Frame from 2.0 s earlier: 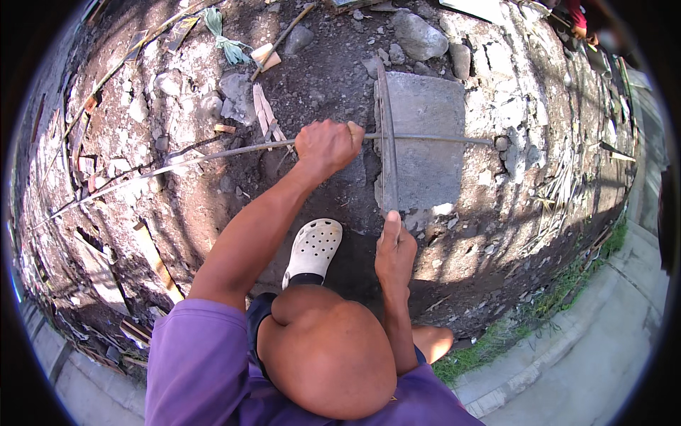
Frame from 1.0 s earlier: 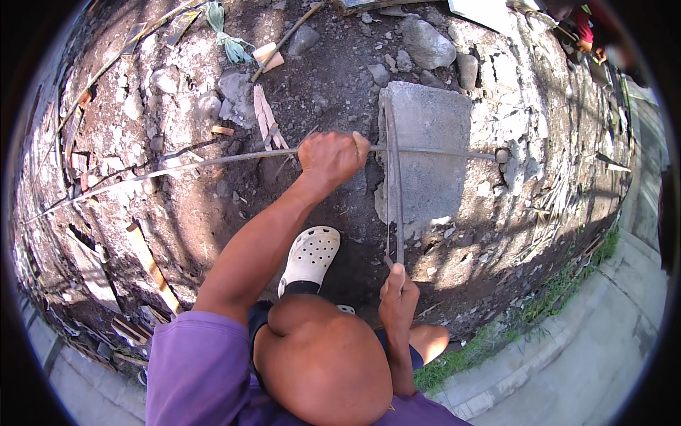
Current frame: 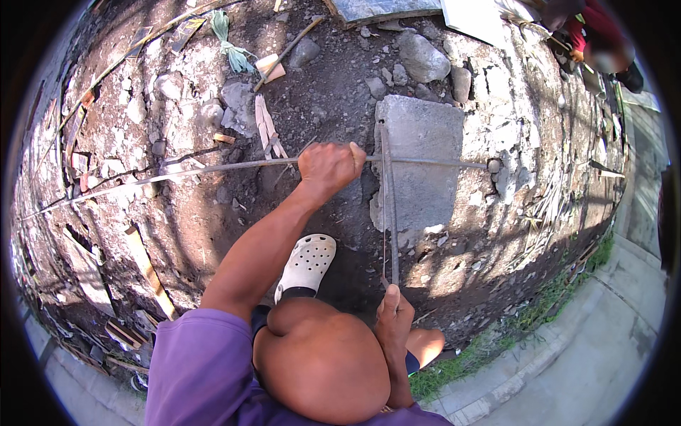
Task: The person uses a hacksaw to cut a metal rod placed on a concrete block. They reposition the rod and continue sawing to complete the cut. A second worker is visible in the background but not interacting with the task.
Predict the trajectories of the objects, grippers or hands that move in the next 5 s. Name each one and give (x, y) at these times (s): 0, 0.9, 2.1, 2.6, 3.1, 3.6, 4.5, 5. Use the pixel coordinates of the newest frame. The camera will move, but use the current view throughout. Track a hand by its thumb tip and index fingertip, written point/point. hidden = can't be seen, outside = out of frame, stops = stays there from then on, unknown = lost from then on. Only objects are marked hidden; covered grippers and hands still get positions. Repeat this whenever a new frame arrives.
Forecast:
metal hacksaw: (389, 203) (386, 173) (387, 207) (385, 207) (386, 206) (385, 204) (385, 119) (387, 112)
right hand: (389, 272)/(379, 295) (389, 247)/(379, 267) (387, 282)/(375, 301) (385, 283)/(374, 299) (385, 280)/(374, 295) (385, 281)/(374, 299) (387, 203)/(379, 229) (387, 187)/(378, 212)

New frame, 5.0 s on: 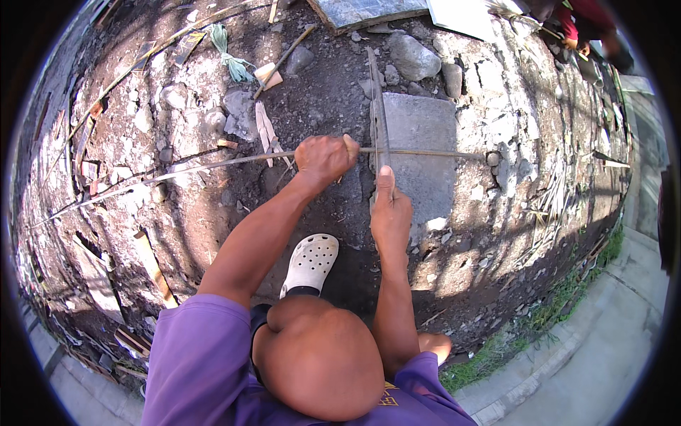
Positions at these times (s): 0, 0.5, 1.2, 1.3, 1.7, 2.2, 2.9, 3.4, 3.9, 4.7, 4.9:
metal hacksaw: (379, 110) (382, 113) (383, 211) (399, 203) (390, 135) (383, 136) (381, 119) (380, 114) (381, 122) (388, 179) (382, 126)
right hand: (383, 181)/(377, 207) (382, 185)/(372, 212) (402, 293)/(388, 315) (407, 294)/(389, 314) (398, 210)/(381, 236) (394, 208)/(383, 239) (386, 195)/(380, 216) (385, 193)/(380, 215) (386, 204)/(380, 224) (384, 219)/(374, 231) (388, 199)/(382, 218)

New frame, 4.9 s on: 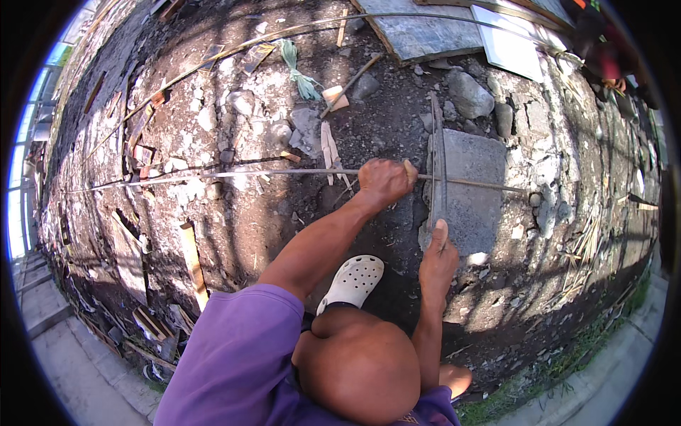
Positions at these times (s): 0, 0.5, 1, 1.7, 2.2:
metal hacksaw: (439, 160) (433, 123) (443, 151) (437, 154) (433, 210)
left hand: (410, 163)/(397, 178) (406, 163)/(394, 178) (409, 165)/(398, 177) (408, 183)/(397, 179) (403, 183)/(390, 182)
right hand: (439, 229)/(430, 247) (441, 189)/(432, 220) (449, 215)/(434, 246) (437, 215)/(428, 240) (427, 276)/(415, 292)

